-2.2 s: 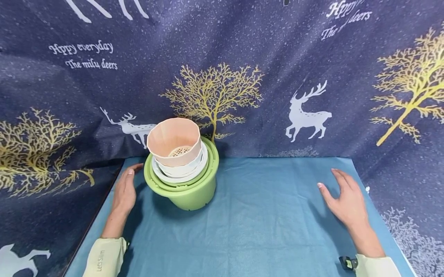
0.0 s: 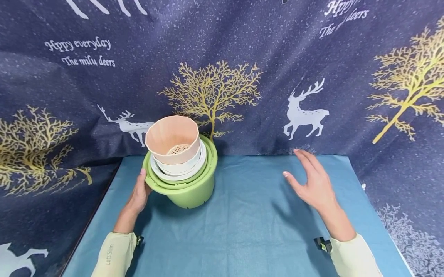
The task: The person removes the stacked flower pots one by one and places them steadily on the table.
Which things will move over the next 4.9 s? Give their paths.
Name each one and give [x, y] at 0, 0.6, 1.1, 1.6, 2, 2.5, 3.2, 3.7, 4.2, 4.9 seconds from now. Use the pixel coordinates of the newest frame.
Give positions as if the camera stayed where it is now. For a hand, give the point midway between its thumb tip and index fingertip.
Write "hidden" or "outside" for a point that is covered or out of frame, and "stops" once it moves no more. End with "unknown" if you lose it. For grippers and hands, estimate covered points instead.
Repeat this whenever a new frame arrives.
right hand: [290, 162] [278, 158] [269, 155] [259, 154] [245, 153] [230, 153] [214, 152] [200, 153] [188, 154] [179, 152]

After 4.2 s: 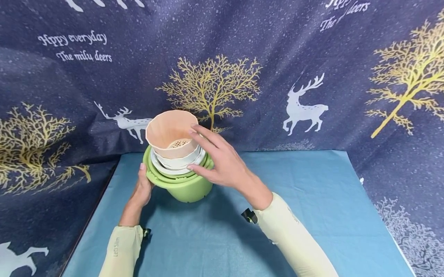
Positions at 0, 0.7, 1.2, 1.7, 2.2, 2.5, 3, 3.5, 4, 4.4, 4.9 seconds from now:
peach plastic flower pot: [173, 135] [173, 135] [174, 131] [173, 130] [173, 130] [173, 128] [172, 125] [176, 121] [181, 117] [187, 116] [201, 118]
left hand: [148, 160] [148, 159] [150, 159] [149, 157] [149, 157] [150, 157] [148, 153] [143, 150] stops
right hand: [188, 151] [178, 149] [180, 148] [181, 144] [181, 143] [181, 142] [182, 139] [186, 136] [191, 133] [199, 134] [213, 136]

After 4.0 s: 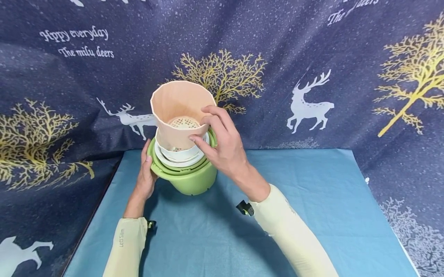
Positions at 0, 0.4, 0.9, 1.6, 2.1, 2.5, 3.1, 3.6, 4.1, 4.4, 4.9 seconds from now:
peach plastic flower pot: [183, 115] [190, 113] [203, 115] [218, 119] [229, 121] [236, 123] [241, 127] [245, 132] [247, 136] [246, 139] [246, 144]
right hand: [194, 131] [202, 132] [215, 134] [228, 137] [238, 139] [244, 140] [248, 143] [251, 148] [252, 152] [252, 154] [251, 158]

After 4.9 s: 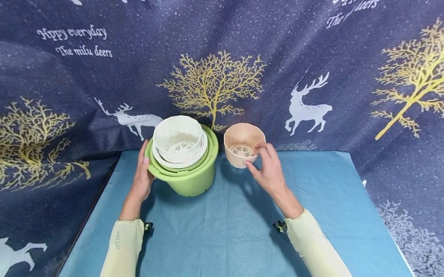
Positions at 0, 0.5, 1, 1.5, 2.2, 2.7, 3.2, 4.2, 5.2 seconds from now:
peach plastic flower pot: [244, 145] [243, 148] [242, 150] [241, 153] stops
right hand: [249, 159] [248, 161] [248, 163] [247, 165] [245, 164] [245, 161] [245, 158] [238, 152] [221, 149]

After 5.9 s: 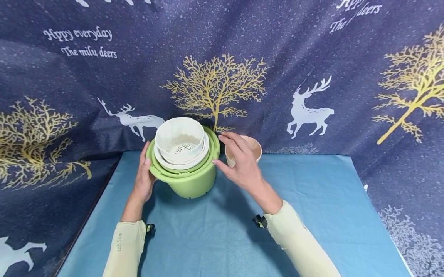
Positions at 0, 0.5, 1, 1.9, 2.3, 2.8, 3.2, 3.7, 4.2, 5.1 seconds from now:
white faceted flower pot: [180, 141] [180, 141] [180, 141] [180, 141] [180, 141] [179, 140] [179, 140] [179, 139] [180, 135] [188, 127]
right hand: [214, 149] [208, 149] [200, 149] [189, 150] [184, 152] [187, 156] [187, 156] [187, 154] [188, 152] [196, 148]

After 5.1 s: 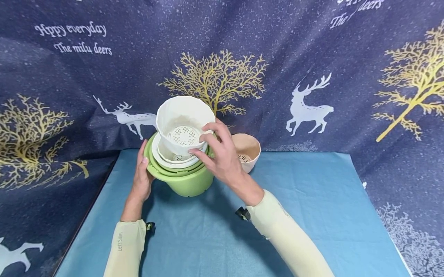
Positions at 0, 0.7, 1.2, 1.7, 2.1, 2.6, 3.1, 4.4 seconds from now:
white faceted flower pot: [185, 125] [199, 124] [212, 124] [221, 124] [231, 122] [243, 121] [254, 121] [274, 125]
right hand: [194, 147] [207, 148] [218, 148] [227, 148] [236, 147] [248, 144] [256, 144] [275, 147]

